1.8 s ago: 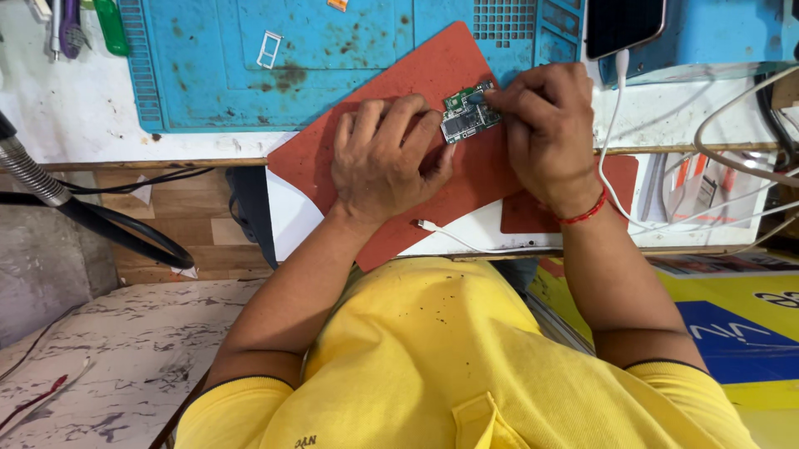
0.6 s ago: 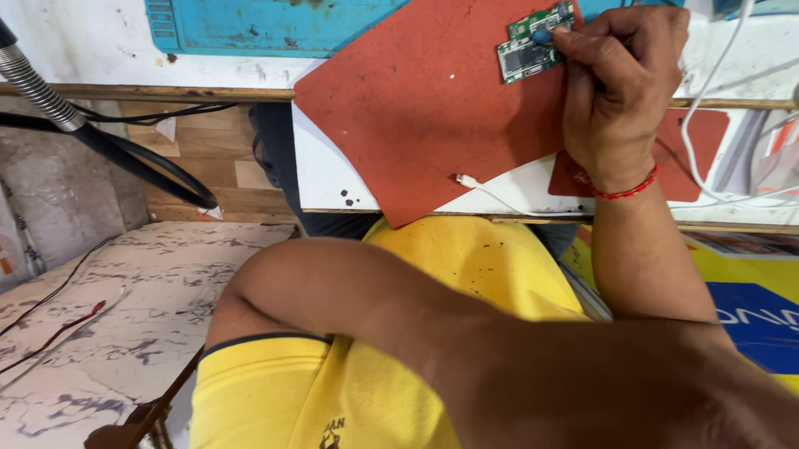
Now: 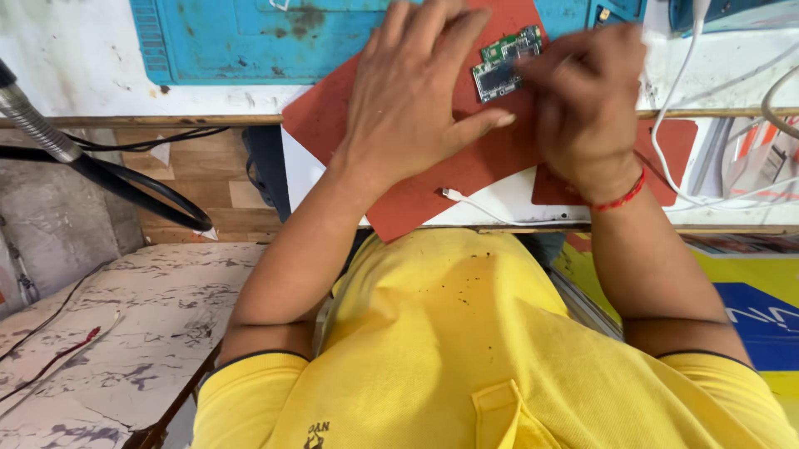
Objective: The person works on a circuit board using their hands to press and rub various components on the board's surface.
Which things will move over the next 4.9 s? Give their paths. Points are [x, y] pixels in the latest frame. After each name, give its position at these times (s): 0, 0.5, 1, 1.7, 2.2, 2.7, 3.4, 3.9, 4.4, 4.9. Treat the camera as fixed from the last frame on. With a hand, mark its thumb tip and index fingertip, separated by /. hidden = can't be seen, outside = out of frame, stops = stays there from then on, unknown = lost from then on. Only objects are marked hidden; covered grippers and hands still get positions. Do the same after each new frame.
small green circuit board: [506, 65] [507, 78] [509, 77] [519, 75] [522, 68] [523, 70] [521, 74] [510, 87] stops
yellow-green brush with blue head: [528, 67] [532, 52] [541, 68] [571, 67] [521, 113] [528, 131] [550, 118] [524, 134] [513, 129] [514, 128]
left hand: [516, 108]/[497, 26] [490, 110]/[481, 63] [495, 114]/[479, 66] [492, 116]/[481, 74] [491, 114]/[484, 68] [487, 114]/[483, 71] [485, 111]/[475, 69] [477, 115]/[474, 79] stops
right hand: [546, 87]/[522, 75] [552, 76]/[517, 68] [548, 78]/[509, 68] [578, 88]/[540, 71] [529, 141]/[517, 84] [528, 133]/[523, 80] [533, 123]/[544, 67] [517, 142]/[529, 74] [517, 145]/[531, 81] [513, 153]/[523, 83]

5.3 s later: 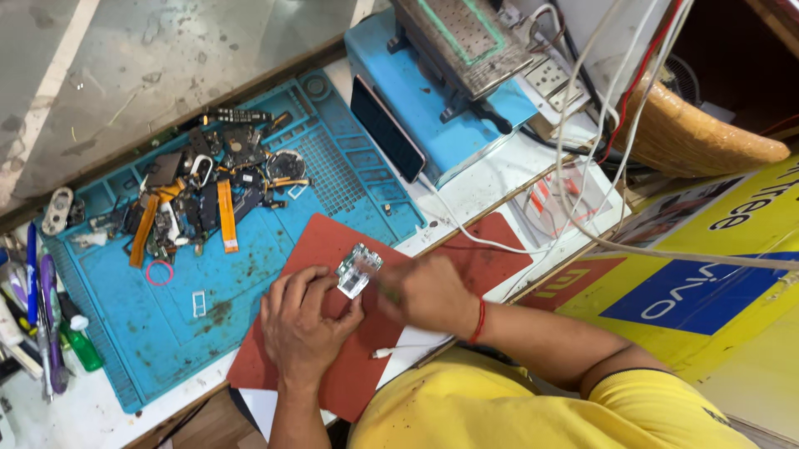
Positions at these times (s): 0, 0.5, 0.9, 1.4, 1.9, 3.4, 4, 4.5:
small green circuit board: [358, 271] [354, 268] [349, 265] [346, 271] [345, 281] [344, 269] stops
yellow-green brush with blue head: [385, 289] [385, 284] [372, 287] [362, 298] [376, 289] [375, 275] [370, 314] [357, 293]
left hand: [352, 298]/[335, 282] [349, 295]/[330, 279] [346, 296]/[324, 279] stops
right hand: [383, 300]/[360, 263] [389, 296]/[359, 268] [377, 285]/[351, 259] [373, 304]/[348, 265] [377, 297]/[353, 261] [378, 294]/[347, 269] [368, 308]/[340, 279] [367, 306]/[339, 279]

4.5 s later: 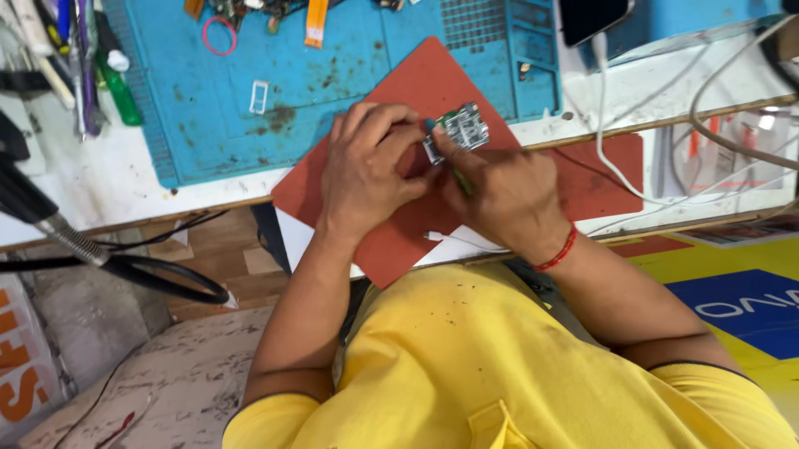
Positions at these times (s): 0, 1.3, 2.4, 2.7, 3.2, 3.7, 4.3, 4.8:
small green circuit board: [456, 133] [451, 136] [447, 135] [440, 138] stops
yellow-green brush with blue head: [454, 168] [485, 135] [496, 100] [457, 133] [464, 111] [453, 111] [472, 131] [470, 133]
right hand: [456, 188]/[443, 143] [495, 159]/[475, 120] [495, 121]/[464, 123] [476, 128]/[446, 130] [475, 122]/[441, 121] [470, 122]/[443, 122] [479, 128]/[447, 126] [479, 133]/[451, 132]

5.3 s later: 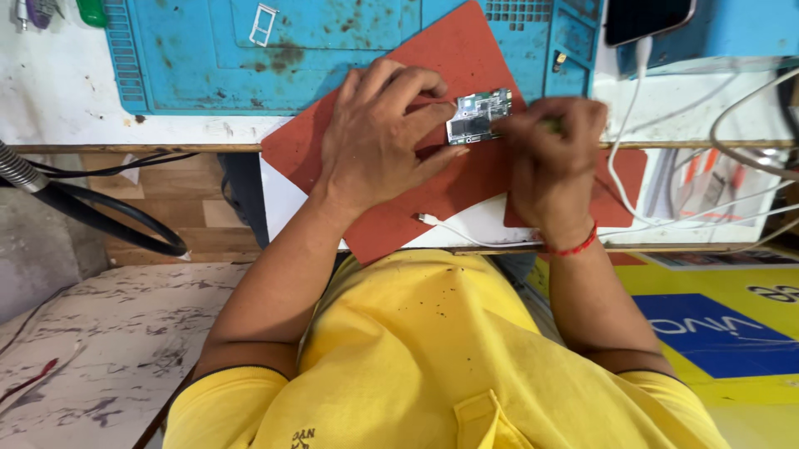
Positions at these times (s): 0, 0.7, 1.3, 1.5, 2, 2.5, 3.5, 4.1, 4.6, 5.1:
yellow-green brush with blue head: [527, 126] [522, 124] [518, 122] [516, 122] [505, 121] [501, 129] [488, 146] [485, 153] [487, 153] [484, 135]
right hand: [530, 131]/[506, 121] [545, 130]/[530, 114] [539, 132]/[515, 119] [534, 127]/[508, 114] [520, 128]/[492, 117] [518, 132]/[490, 123] [505, 160]/[481, 133] [487, 160]/[471, 135] [484, 156]/[475, 126] [488, 158]/[477, 126]

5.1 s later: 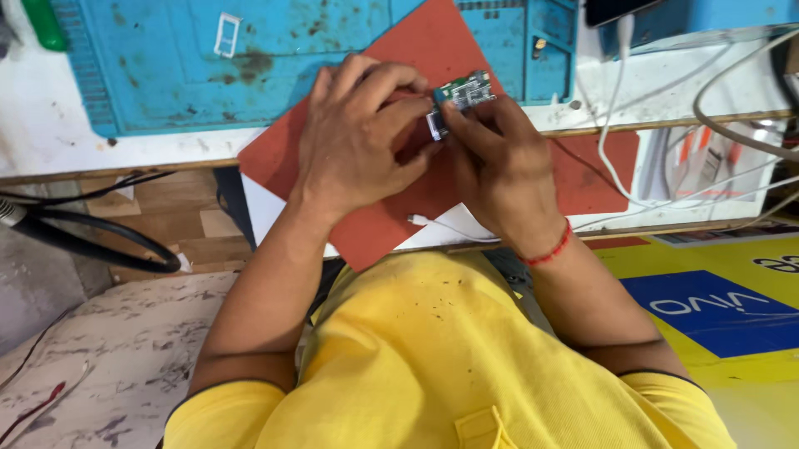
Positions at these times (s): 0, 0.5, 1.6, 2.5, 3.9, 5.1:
small green circuit board: [461, 104] [456, 112] [449, 116] [458, 110] stops
yellow-green brush with blue head: [458, 128] [462, 171] [481, 111] [494, 75] [506, 96] [513, 105]
right hand: [464, 152]/[449, 120] [456, 171]/[442, 132] [500, 99]/[474, 100] [502, 103]/[476, 95] [496, 128]/[465, 112] [516, 126]/[487, 111]

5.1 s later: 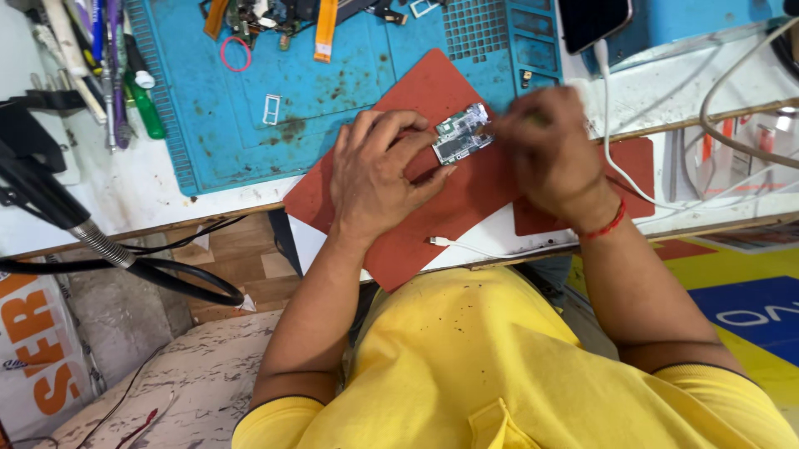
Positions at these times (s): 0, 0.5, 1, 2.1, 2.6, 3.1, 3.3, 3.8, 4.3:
small green circuit board: [462, 135] [460, 134] [464, 136] [460, 150] [456, 156] [458, 157] [453, 163] stops
yellow-green brush with blue head: [514, 123] [514, 121] [518, 111] [486, 111] [484, 116] [487, 118] [482, 137] [485, 141] [464, 154]
left hand: [447, 171]/[432, 141] [444, 171]/[431, 140] [446, 172]/[433, 141] [430, 176]/[428, 149] [421, 185]/[421, 156] [425, 184]/[418, 161] [425, 186]/[416, 163] [426, 180]/[417, 161] [422, 178]/[416, 158]
right hand: [521, 142]/[489, 132] [532, 138]/[504, 128] [519, 128]/[493, 122] [494, 139]/[472, 141] [492, 140]/[466, 143] [511, 138]/[483, 138] [507, 144]/[481, 144] [503, 138]/[482, 143] [490, 146]/[463, 154]

